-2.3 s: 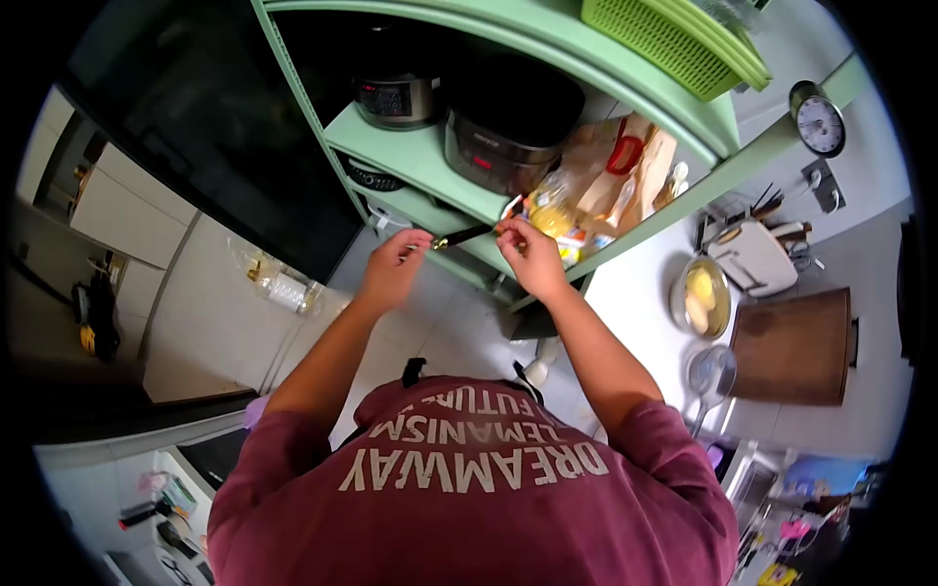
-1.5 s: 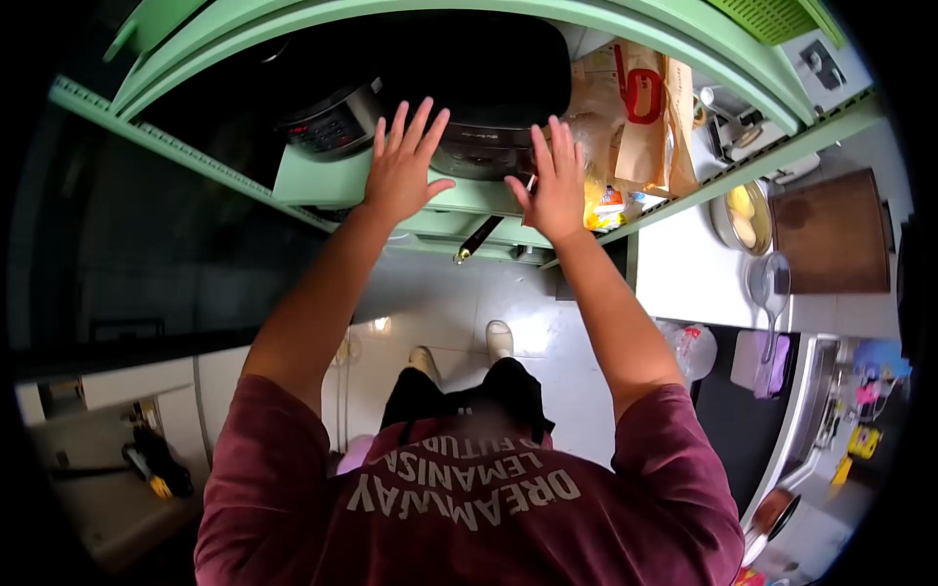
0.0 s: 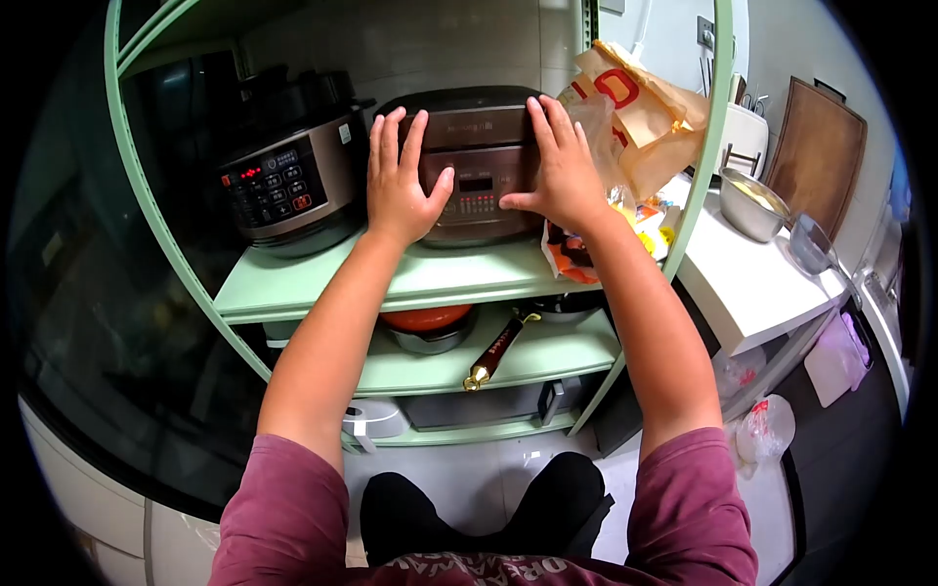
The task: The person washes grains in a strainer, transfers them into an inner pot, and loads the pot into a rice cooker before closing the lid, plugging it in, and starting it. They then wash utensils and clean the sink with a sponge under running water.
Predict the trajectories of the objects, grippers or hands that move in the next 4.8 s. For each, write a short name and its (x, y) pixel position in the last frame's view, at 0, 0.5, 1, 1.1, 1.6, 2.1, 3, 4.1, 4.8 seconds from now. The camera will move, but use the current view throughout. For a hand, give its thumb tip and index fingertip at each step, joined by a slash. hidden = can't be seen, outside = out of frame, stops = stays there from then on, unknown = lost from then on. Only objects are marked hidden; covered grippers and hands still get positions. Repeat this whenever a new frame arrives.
left hand: (448, 170)/(425, 113) (446, 156)/(421, 107) (457, 172)/(420, 110) (457, 173)/(421, 110) (459, 173)/(422, 109) (460, 173)/(421, 110) (448, 184)/(421, 125) (454, 227)/(392, 183) (453, 229)/(393, 183)
right hand: (509, 194)/(536, 99) (508, 196)/(536, 100) (508, 196)/(537, 100) (509, 196)/(536, 100) (506, 197)/(537, 100) (508, 196)/(535, 100) (508, 196)/(535, 100) (506, 207)/(563, 162) (506, 206)/(562, 161)

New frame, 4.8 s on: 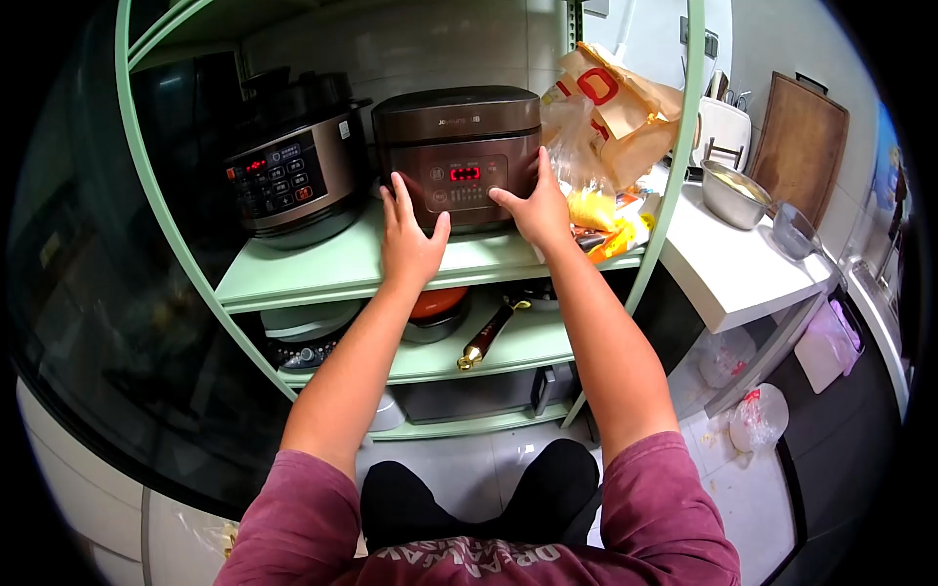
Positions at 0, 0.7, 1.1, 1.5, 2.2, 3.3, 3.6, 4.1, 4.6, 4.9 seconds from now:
left hand: (445, 216)/(390, 173) (444, 215)/(391, 173) (444, 215)/(392, 173) (441, 212)/(389, 173) (429, 211)/(381, 174) (417, 217)/(384, 178) (422, 219)/(386, 178) (429, 193)/(405, 171) (640, 98)/(616, 106) (788, 153)/(775, 181)

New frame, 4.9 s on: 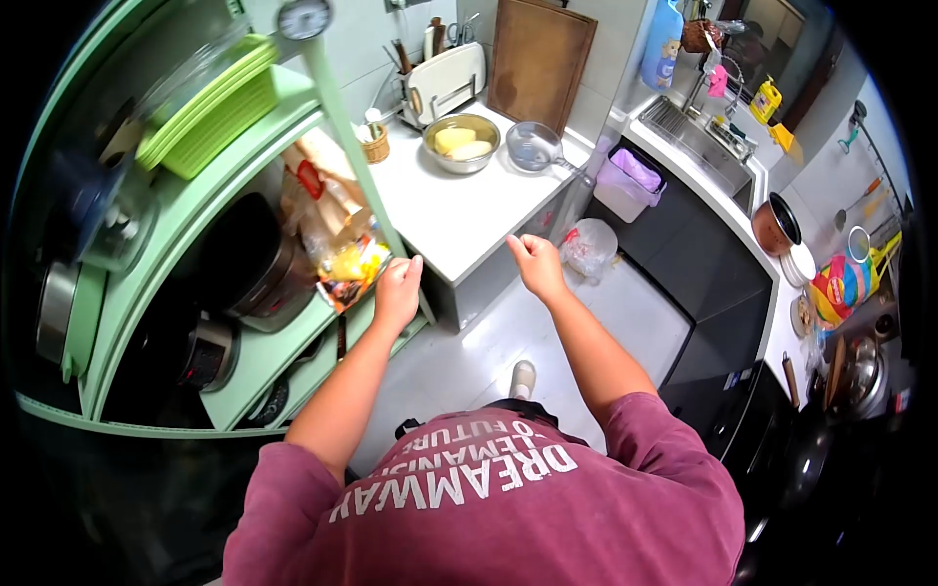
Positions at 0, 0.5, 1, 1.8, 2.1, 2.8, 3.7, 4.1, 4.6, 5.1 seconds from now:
translucent gray plastic water scoop: (533, 146) (533, 146) (547, 145) (758, 144) (739, 145) (739, 143) (735, 118) (738, 141) (775, 156) (845, 203)
left hand: (420, 260)/(415, 281) (509, 207)/(504, 197) (520, 146)/(523, 139) (711, 155)/(713, 156) (707, 148)/(708, 149) (714, 139)/(716, 138) (733, 143)/(736, 134) (737, 150)/(739, 140) (774, 131)/(775, 139) (846, 191)/(846, 174)
right hand: (509, 239)/(524, 260) (582, 181)/(587, 170) (587, 174)/(588, 171) (761, 174)/(762, 179) (744, 165)/(742, 166) (746, 164)/(746, 163) (749, 147)/(751, 139) (750, 152)/(748, 154) (786, 162)/(797, 163) (857, 208)/(859, 203)

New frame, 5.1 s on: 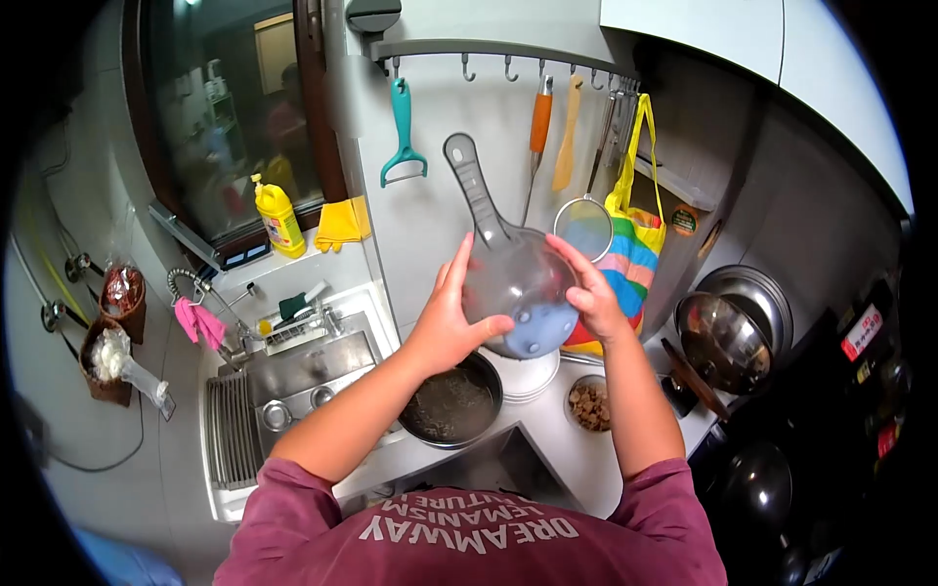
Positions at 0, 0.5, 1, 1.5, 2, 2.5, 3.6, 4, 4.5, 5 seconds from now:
translucent gray plastic water scoop: (516, 289) (494, 213) (472, 214) stops
copper-colored pot with black interior: (450, 398) (450, 398) (450, 398) (450, 398) (445, 395) (446, 396) (428, 371) stops
long-handled steel ladle: (325, 398) (325, 398) (325, 398) (325, 398) (325, 398) (325, 398) (331, 405) (322, 399) (275, 375) (272, 383)
left hand: (504, 315)/(465, 242) (512, 233)/(469, 156) (485, 237)/(452, 170) (460, 327)/(441, 294) (393, 422)/(387, 416) (400, 439)/(396, 429) (265, 450)/(263, 445) (252, 419)/(250, 414) (250, 352)/(241, 345) (246, 366)/(240, 359)
right hand: (565, 297)/(549, 239) (551, 223)/(540, 176) (524, 229)/(518, 190) (506, 312)/(504, 303) (501, 366)/(509, 381) (497, 374)/(502, 374) (364, 422)/(370, 423) (363, 406)/(367, 405) (321, 386)/(332, 380) (312, 390)/(328, 385)

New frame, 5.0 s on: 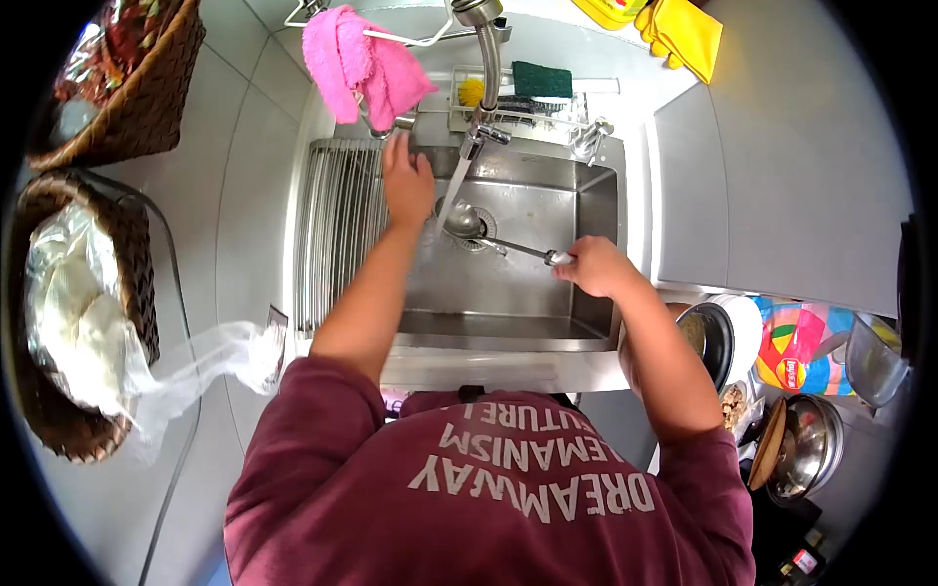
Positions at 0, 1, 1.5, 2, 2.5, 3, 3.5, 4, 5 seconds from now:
long-handled steel ladle: (498, 242) (431, 261) (447, 261) (482, 218) (484, 227) (548, 250) (566, 206) (525, 211) (403, 263)
dark green scouring sponge: (541, 82) (541, 82) (541, 82) (541, 82) (541, 82) (541, 82) (541, 82) (536, 82) (437, 213)
left hand: (418, 155)/(407, 137) (410, 294)/(421, 306) (422, 275)/(430, 286) (455, 208)/(465, 220) (464, 258)/(460, 255) (504, 295)/(498, 276) (505, 264)/(502, 240) (466, 277)/(466, 257) (380, 332)/(374, 307)
right hand: (556, 273)/(576, 268) (454, 204)/(462, 207) (478, 188)/(479, 193) (469, 154)/(480, 123) (488, 150)/(496, 123) (626, 168)/(616, 138) (616, 151)/(604, 126) (560, 98)/(559, 88) (444, 237)/(436, 216)

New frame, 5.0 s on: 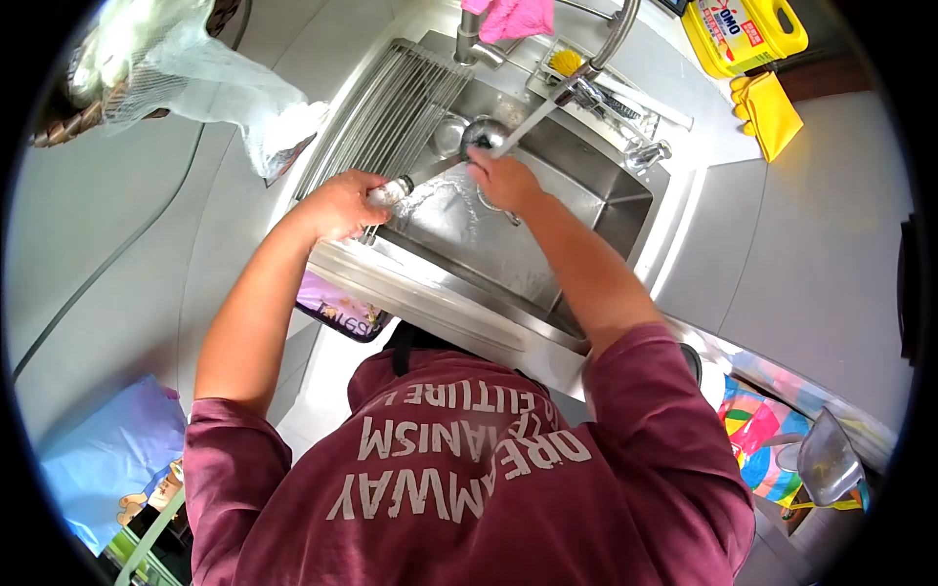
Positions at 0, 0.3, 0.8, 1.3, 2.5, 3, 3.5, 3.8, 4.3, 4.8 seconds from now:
long-handled steel ladle: (443, 166) (440, 178) (462, 159) (492, 137) (490, 139) (462, 177) (481, 176) (470, 163) (473, 171) (471, 153)
dark green scouring sponge: (481, 151) (487, 164) (510, 121) (455, 148) (460, 152) (520, 141) (536, 129) (508, 115) (508, 121) (515, 105)
left hand: (387, 221)/(389, 198) (379, 221)/(387, 200) (392, 213)/(403, 195) (428, 204)/(434, 184) (436, 209)/(424, 203) (412, 225)/(407, 210) (405, 239)/(407, 228) (419, 227)/(411, 224) (409, 233)/(408, 222) (419, 228)/(417, 221)
right hand: (480, 173)/(481, 152) (511, 186)/(485, 153) (516, 164)/(503, 140) (468, 181)/(459, 146) (474, 188)/(464, 157) (532, 149)/(529, 135) (527, 125)/(524, 118) (500, 133)/(498, 120) (507, 130)/(500, 121) (517, 111)/(516, 99)

